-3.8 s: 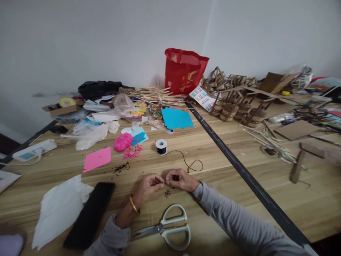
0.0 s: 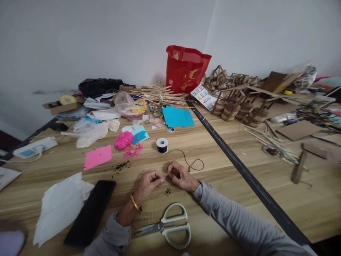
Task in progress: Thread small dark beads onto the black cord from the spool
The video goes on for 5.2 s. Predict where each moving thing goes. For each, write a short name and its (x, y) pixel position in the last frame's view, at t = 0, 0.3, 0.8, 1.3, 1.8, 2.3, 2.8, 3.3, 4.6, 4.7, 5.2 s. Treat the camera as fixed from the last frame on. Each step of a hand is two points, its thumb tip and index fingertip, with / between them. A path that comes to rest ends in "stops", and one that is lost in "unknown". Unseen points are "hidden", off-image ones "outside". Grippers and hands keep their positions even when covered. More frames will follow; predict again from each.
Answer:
left hand: (165, 181)/(163, 181) (165, 181)/(163, 182) (165, 181)/(164, 182) (165, 181)/(164, 182) (165, 181)/(164, 183) (164, 180)/(165, 181) (164, 176)/(165, 181) (165, 179)/(165, 182) (164, 180)/(165, 184) (164, 182)/(165, 185) (166, 195)/(168, 197)
right hand: (172, 177)/(169, 174) (168, 179)/(166, 175) (165, 180)/(165, 179) (165, 180)/(166, 181) (165, 179)/(165, 180) (165, 179)/(166, 180) (165, 179)/(167, 179) (166, 180)/(167, 179) (167, 179)/(169, 180) (167, 178)/(169, 178) (168, 177)/(170, 177)

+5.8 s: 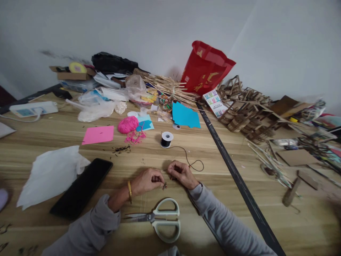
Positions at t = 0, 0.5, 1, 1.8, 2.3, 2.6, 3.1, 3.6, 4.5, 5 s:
small dark bead: (164, 183) (163, 175) stops
left hand: (162, 184)/(163, 186) (163, 177)/(163, 176) (162, 175)/(163, 174) stops

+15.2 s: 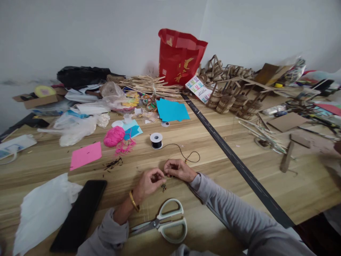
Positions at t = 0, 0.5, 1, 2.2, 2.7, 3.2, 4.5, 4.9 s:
small dark bead: hidden hidden (165, 185) (161, 172) stops
left hand: (166, 180)/(163, 179) (166, 185)/(167, 188) (165, 183)/(166, 187) (161, 175)/(162, 173) stops

